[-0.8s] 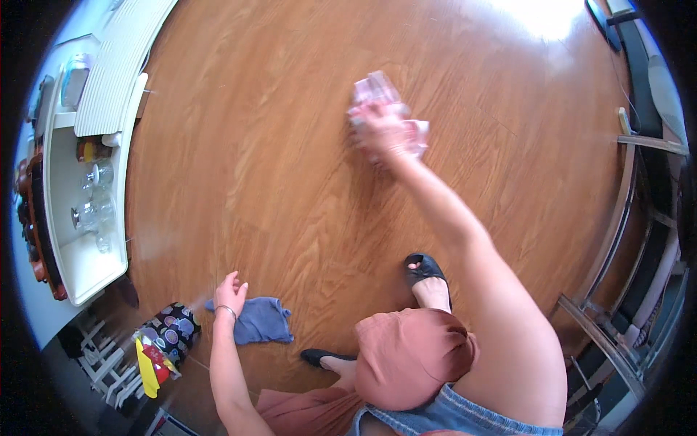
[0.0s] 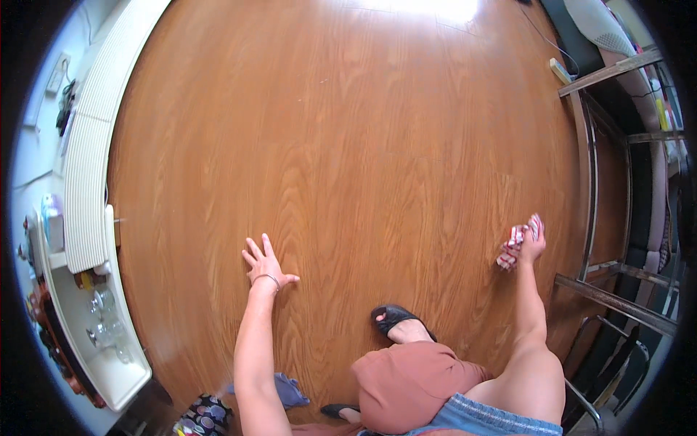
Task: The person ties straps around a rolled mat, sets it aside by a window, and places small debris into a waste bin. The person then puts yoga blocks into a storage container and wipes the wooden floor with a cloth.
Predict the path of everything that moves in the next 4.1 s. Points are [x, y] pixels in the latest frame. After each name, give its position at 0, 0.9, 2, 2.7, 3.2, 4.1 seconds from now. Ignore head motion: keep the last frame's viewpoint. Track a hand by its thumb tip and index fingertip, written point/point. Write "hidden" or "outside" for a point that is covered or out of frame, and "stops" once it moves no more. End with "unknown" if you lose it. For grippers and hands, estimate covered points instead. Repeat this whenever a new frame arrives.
red and white checkered cloth: [517, 244] [287, 126] [300, 206] [490, 233] [441, 39] [234, 217]
left hand: [296, 281]/[262, 235] [305, 287]/[264, 246] [302, 283]/[259, 267] [298, 236]/[261, 221] [318, 253]/[265, 244] [352, 230]/[296, 237]
right hand: [524, 225]/[536, 217] [277, 145]/[268, 135] [284, 204]/[279, 186] [506, 215]/[512, 222] [436, 32]/[436, 22] [220, 208]/[209, 215]

